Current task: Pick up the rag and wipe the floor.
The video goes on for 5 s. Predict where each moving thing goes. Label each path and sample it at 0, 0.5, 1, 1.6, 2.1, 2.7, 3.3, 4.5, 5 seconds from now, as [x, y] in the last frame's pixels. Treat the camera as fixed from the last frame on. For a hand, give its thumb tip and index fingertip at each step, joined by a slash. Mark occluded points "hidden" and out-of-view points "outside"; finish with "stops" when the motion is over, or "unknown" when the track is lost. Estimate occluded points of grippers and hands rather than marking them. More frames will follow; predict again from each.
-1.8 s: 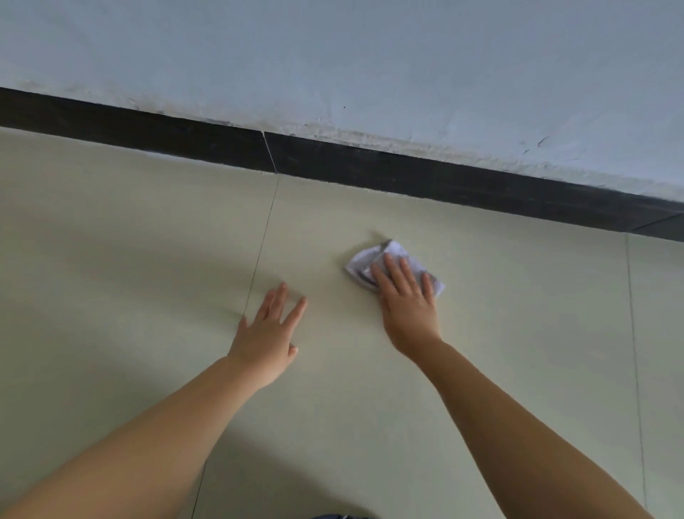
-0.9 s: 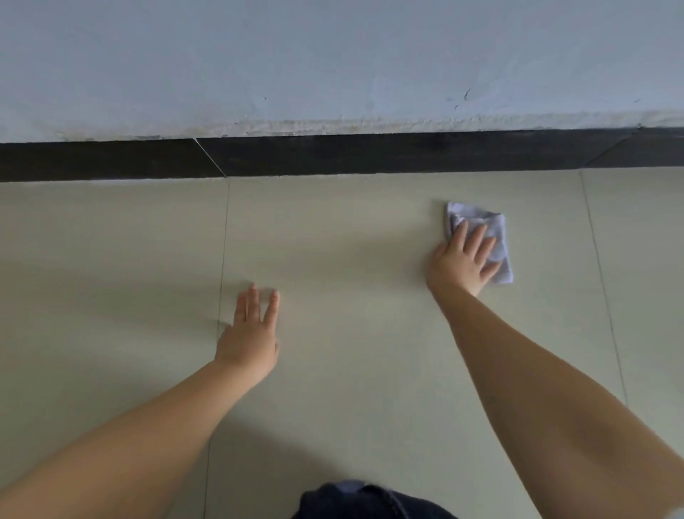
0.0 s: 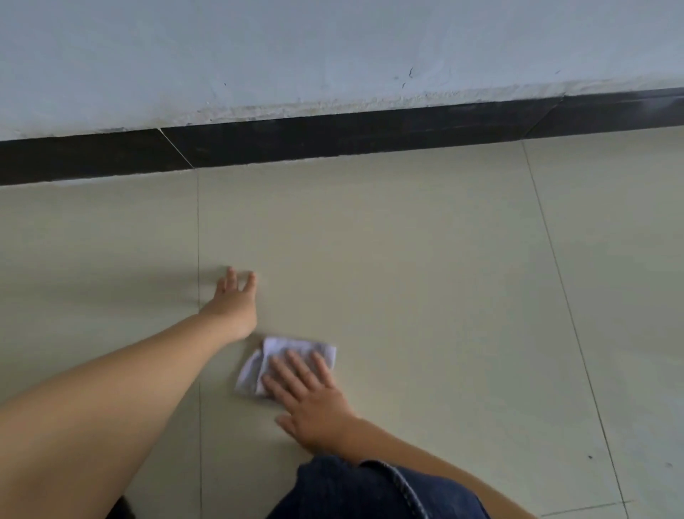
light purple folded rag: [286, 366] [512, 293] [356, 269] [356, 274] [358, 270] [492, 210] [457, 272] [582, 185] [525, 226]
left hand: [237, 304]/[248, 267] [289, 299]/[296, 258] [286, 304]/[297, 273] [305, 293]/[294, 243] [306, 294]/[294, 241] [411, 288]/[397, 245] [389, 288]/[370, 261] [494, 274]/[477, 241] [483, 277]/[467, 245]
right hand: [288, 411]/[282, 374] [473, 302]/[492, 279] [368, 299]/[336, 268] [365, 305]/[343, 278] [355, 302]/[339, 270] [497, 233]/[492, 194] [475, 296]/[446, 287] [577, 202]/[560, 180] [521, 251]/[503, 225]

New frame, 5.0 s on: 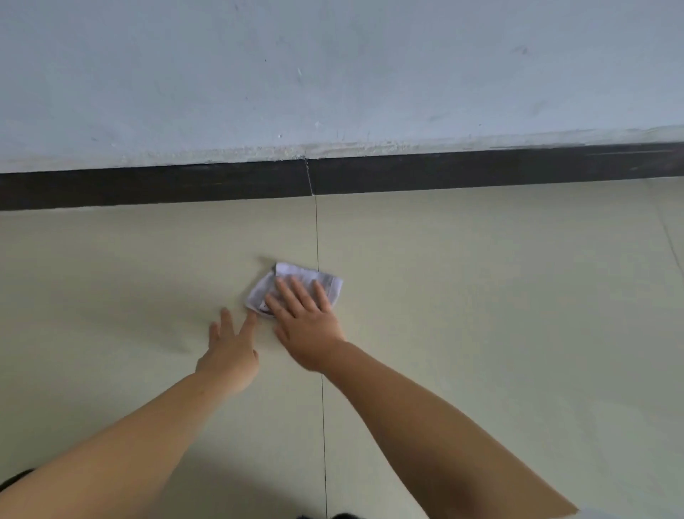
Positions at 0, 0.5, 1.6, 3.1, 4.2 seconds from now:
light purple folded rag: [294, 291] [453, 248] [416, 357] [422, 283] [421, 282]
left hand: [248, 344]/[245, 306] [275, 336]/[281, 291] [266, 332]/[277, 291] [355, 328]/[345, 263] [354, 324]/[344, 263]
right hand: [278, 320]/[271, 289] [420, 260]/[433, 238] [406, 382]/[402, 356] [420, 312]/[400, 276] [416, 306]/[394, 268]

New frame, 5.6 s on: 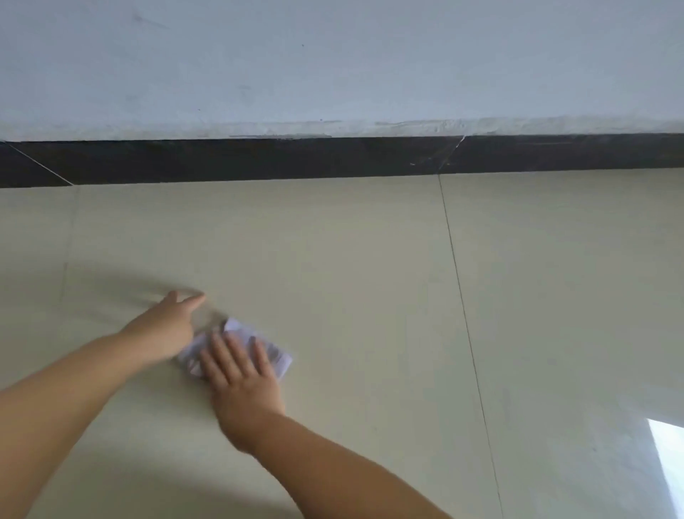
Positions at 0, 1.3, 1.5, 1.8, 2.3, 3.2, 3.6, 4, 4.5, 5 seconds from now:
light purple folded rag: [235, 352] [494, 331] [407, 302] [553, 276] [502, 232] [541, 217] [415, 241] [333, 286] [300, 209] [278, 368]
left hand: [183, 319]/[201, 284] [357, 322]/[366, 277] [335, 321]/[343, 269] [330, 318]/[339, 272] [337, 317]/[346, 270] [338, 332]/[346, 272] [313, 317]/[324, 276] [198, 337]/[197, 291] [147, 335]/[147, 286] [147, 392]/[143, 348]
right hand: [227, 385]/[220, 353] [469, 332]/[483, 306] [400, 322]/[391, 302] [528, 270]/[540, 250] [480, 235]/[481, 214] [512, 209]/[524, 193] [399, 256]/[392, 229] [306, 308]/[305, 280] [286, 228]/[274, 200] [305, 400]/[251, 382]

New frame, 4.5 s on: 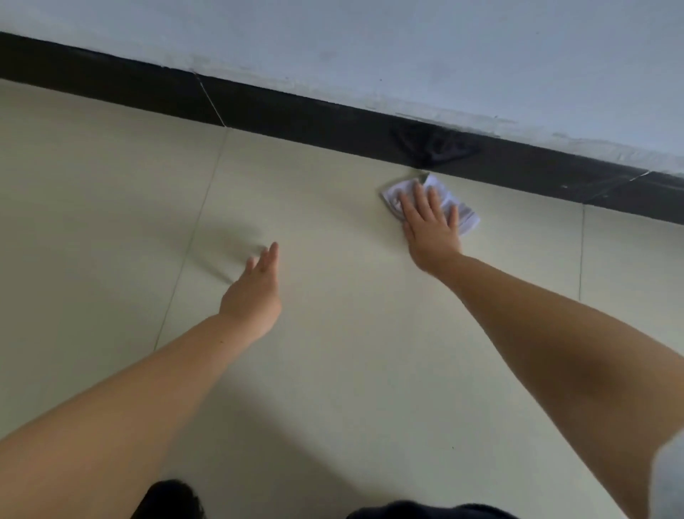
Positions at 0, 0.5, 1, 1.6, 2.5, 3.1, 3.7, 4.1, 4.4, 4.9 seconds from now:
light purple folded rag: [430, 204] [366, 354] [462, 348] [551, 443] hidden hidden hidden hidden hidden hidden
left hand: [261, 285]/[270, 239] [248, 337]/[251, 294] [330, 280]/[340, 251] [205, 442]/[246, 381] unknown
right hand: [409, 220]/[404, 189] [382, 393]/[340, 359] [498, 359]/[463, 314] outside/[541, 381] unknown

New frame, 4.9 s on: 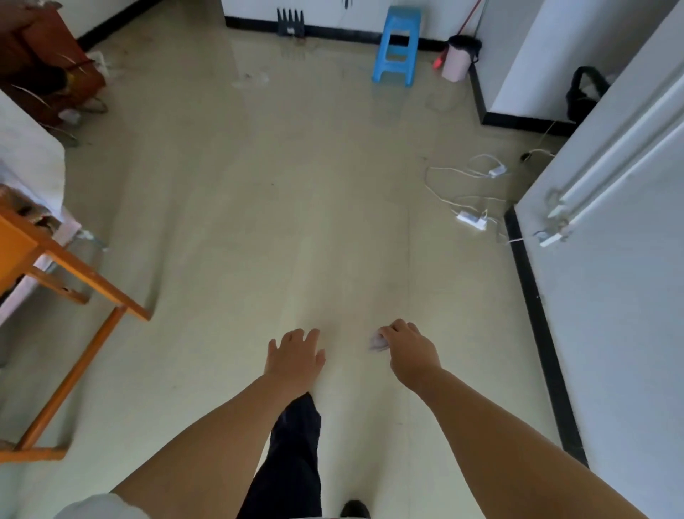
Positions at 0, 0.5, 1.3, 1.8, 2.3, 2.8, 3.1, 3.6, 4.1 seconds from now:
light purple folded rag: [379, 341] [375, 191] [419, 72] [437, 38] [439, 8] outside outside outside [409, 17]
left hand: [320, 345]/[315, 326] [329, 180]/[326, 176] [389, 69]/[385, 70] [411, 31]/[408, 33] [419, 4]/[415, 7] outside outside outside [395, 23]/[396, 18]
right hand: [402, 348]/[379, 330] [391, 194]/[378, 185] [430, 71]/[420, 69] [446, 37]/[437, 37] [447, 6]/[439, 7] outside outside outside/[416, 0] [404, 21]/[405, 18]

